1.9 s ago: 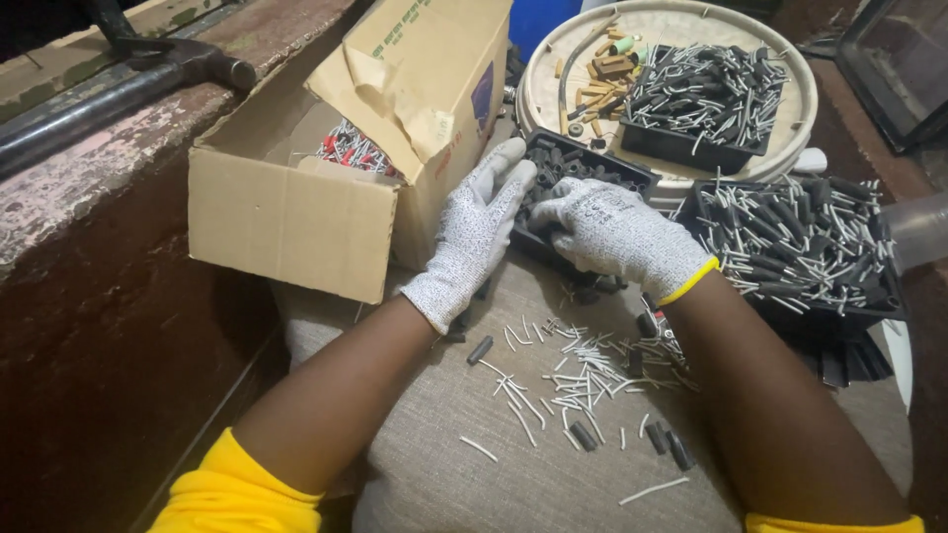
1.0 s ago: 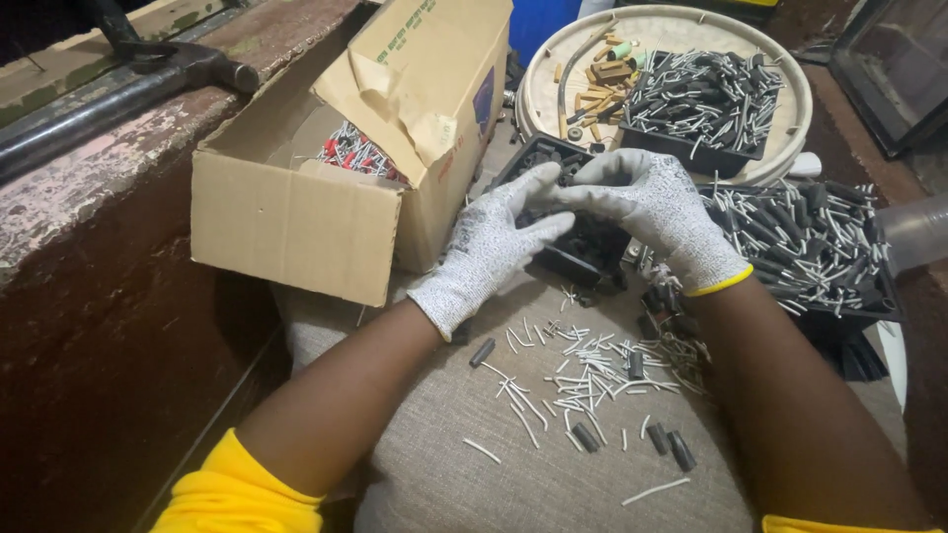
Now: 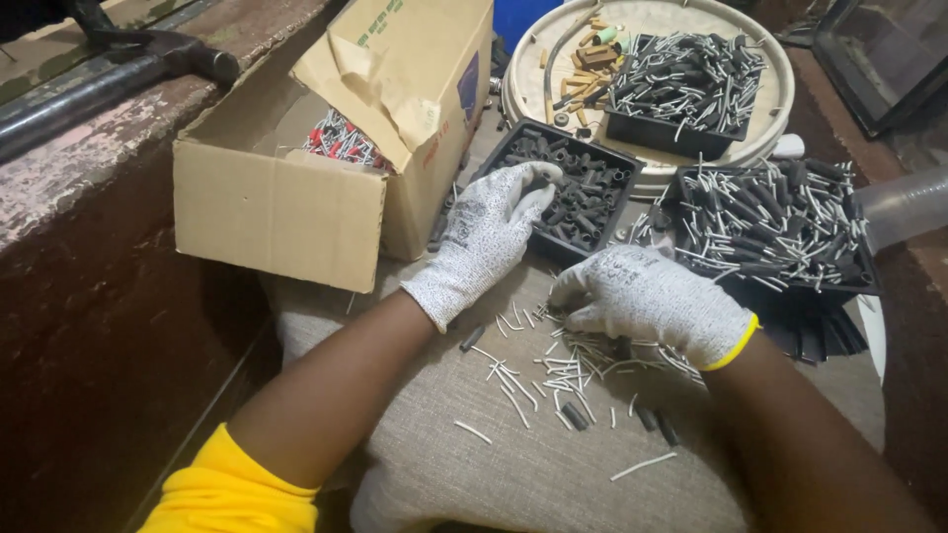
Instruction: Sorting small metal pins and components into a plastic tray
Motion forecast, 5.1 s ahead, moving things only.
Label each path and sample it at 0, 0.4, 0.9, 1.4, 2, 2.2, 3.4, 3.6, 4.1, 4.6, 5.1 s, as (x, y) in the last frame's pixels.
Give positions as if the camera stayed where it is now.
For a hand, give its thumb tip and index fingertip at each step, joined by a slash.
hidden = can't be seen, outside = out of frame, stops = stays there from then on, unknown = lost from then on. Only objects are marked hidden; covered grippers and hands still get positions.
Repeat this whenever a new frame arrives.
short black tube sleeve: (548, 184) (554, 187) (553, 189) (554, 189) (558, 193) (561, 199) (565, 211) (550, 193) (566, 209) (569, 216) (569, 217)
left hand: (559, 189)/(554, 171) (566, 201)/(554, 180) (567, 198)/(558, 176) (564, 200)/(555, 174) (567, 205)/(564, 179) (566, 205)/(563, 180) (557, 224)/(578, 192) (547, 202)/(561, 171) (559, 223)/(580, 190) (567, 225)/(583, 195) (576, 224)/(581, 195)
right hand: (563, 324)/(553, 307) (573, 315)/(552, 307) (568, 316)/(553, 314) (587, 313)/(574, 314) (560, 333)/(544, 323) (566, 330)/(548, 325) (591, 309)/(588, 290) (561, 318)/(565, 312) (618, 370)/(597, 351) (588, 312)/(573, 298) (575, 345)/(572, 318)

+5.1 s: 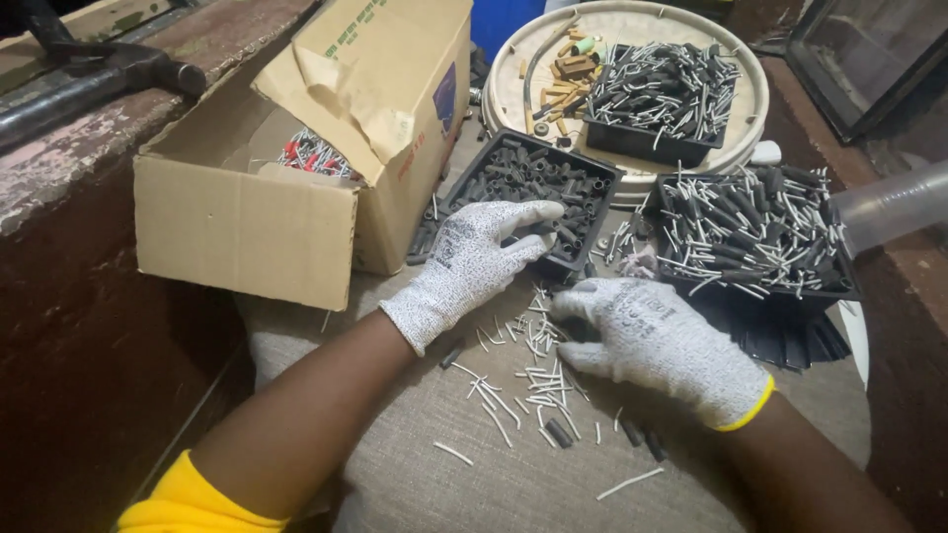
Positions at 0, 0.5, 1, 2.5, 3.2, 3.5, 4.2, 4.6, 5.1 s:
short black tube sleeve: (548, 228) (553, 234) (562, 246) (556, 247) (550, 241) (547, 244) (560, 256) (549, 227) (537, 223)
thin white metal pin: hidden (555, 305) (586, 239) (568, 244) (570, 237) (566, 244) hidden hidden hidden
left hand: (555, 235)/(560, 205) (558, 244)/(563, 214) (559, 258)/(573, 226) (556, 257)/(571, 224) (552, 253)/(561, 220) (550, 253)/(560, 220) (559, 262)/(575, 228) (540, 240)/(557, 203) (537, 234)/(547, 199)
right hand: (557, 359)/(554, 331) (559, 322)/(568, 315) (589, 242)/(596, 217) (575, 261)/(582, 240) (590, 250)/(607, 233) (594, 257)/(603, 236) (578, 279)/(580, 247) (577, 298)/(571, 249) (579, 321)/(568, 317)

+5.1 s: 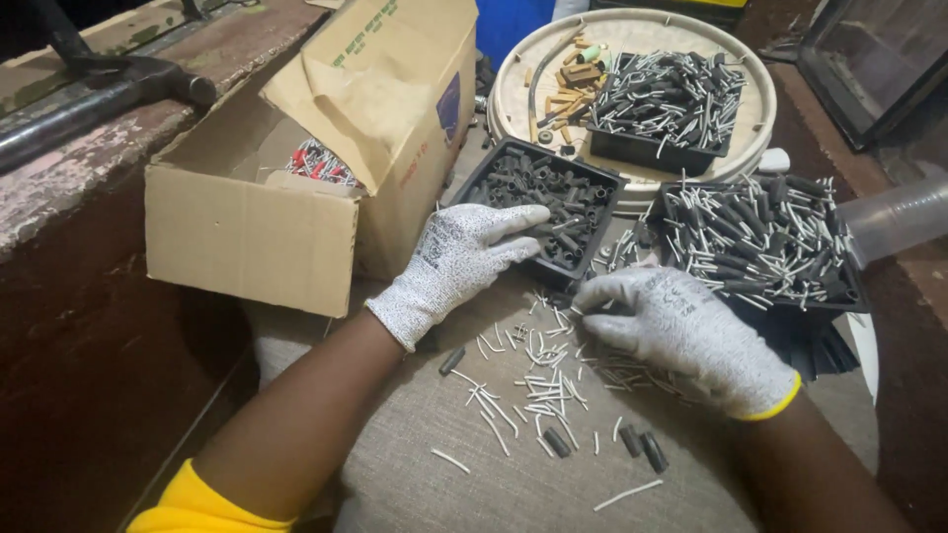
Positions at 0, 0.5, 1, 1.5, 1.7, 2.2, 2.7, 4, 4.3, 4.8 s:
short black tube sleeve: (539, 231) (548, 241) (553, 249) (562, 253) (560, 254) (564, 257) (564, 256) (568, 259) (561, 257) (569, 266)
thin white metal pin: hidden hidden (579, 247) (589, 253) (585, 256) (589, 259) (588, 258) (590, 262) stops
left hand: (539, 242)/(549, 207) (546, 254)/(556, 219) (551, 263)/(561, 227) (561, 268)/(573, 228) (559, 267)/(572, 228) (561, 271)/(570, 233) (558, 272)/(571, 235) (557, 272)/(567, 236) (561, 269)/(572, 232) (565, 280)/(579, 243)
right hand: (579, 330)/(569, 325) (556, 344)/(542, 330) (586, 282)/(575, 263) (585, 267)/(581, 242) (591, 269)/(586, 246) (634, 282)/(602, 255) (590, 271)/(593, 250) (577, 279)/(584, 240) (613, 253)/(618, 226) (606, 272)/(595, 245)

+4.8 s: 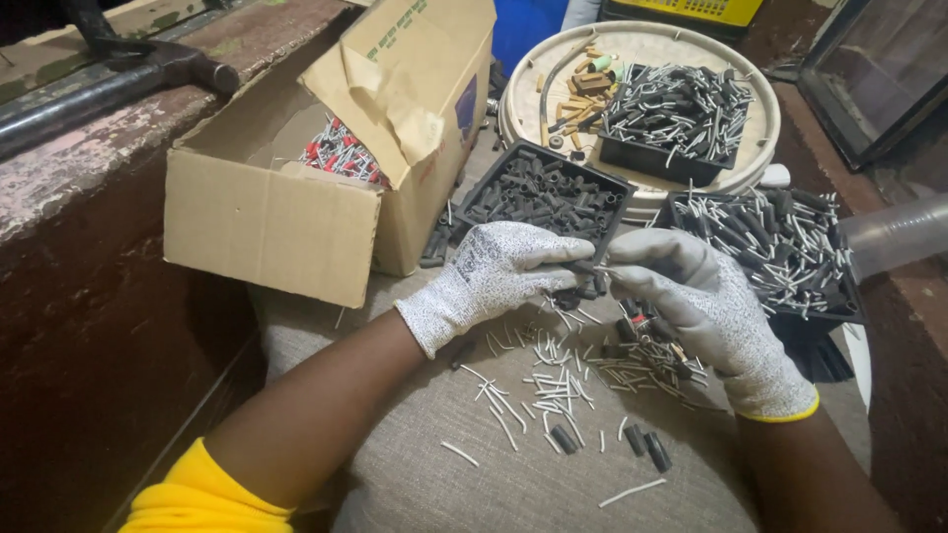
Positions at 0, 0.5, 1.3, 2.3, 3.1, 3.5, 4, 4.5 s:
short black tube sleeve: (582, 266) (574, 254) (571, 242) (581, 262) (582, 275) (587, 269) hidden hidden
thin white metal pin: hidden hidden hidden (606, 277) (606, 299) hidden hidden hidden
left hand: (578, 280)/(593, 245) (574, 264)/(584, 231) (572, 255)/(579, 223) (575, 273)/(588, 238) (575, 282)/(596, 250) (578, 281)/(596, 252) (592, 288)/(601, 220) (569, 247)/(568, 202)
right hand: (620, 273)/(609, 248) (612, 265)/(596, 237) (588, 326)/(577, 317) (627, 264)/(617, 243) (603, 283)/(598, 275) (593, 269)/(583, 249) (623, 265)/(634, 236) (843, 265)/(857, 256)

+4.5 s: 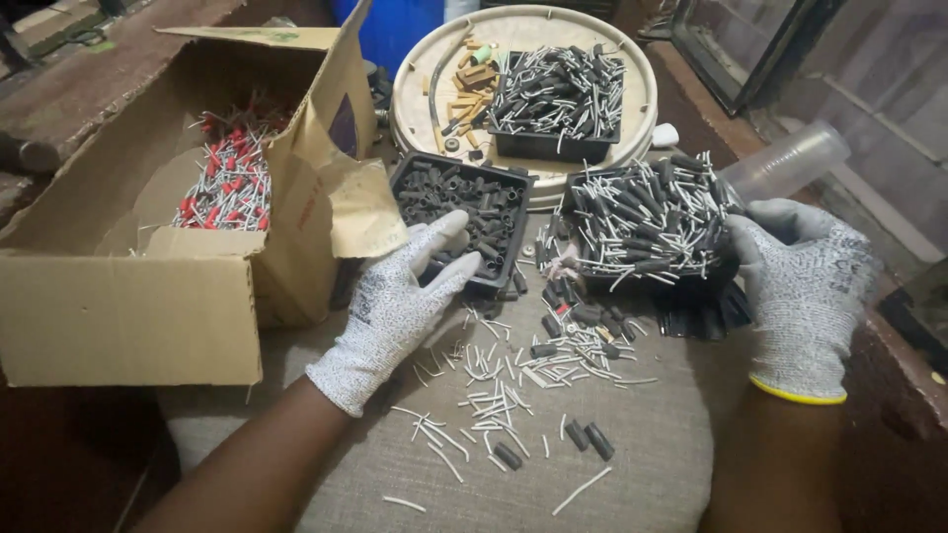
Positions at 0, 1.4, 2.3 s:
short black tube sleeve: hidden (430, 213) (453, 251)
left hand: (471, 261)/(463, 213) (403, 196)/(392, 171) (447, 237)/(454, 228)
right hand: (727, 221)/(737, 211) (443, 223)/(435, 209) (461, 359)/(451, 355)

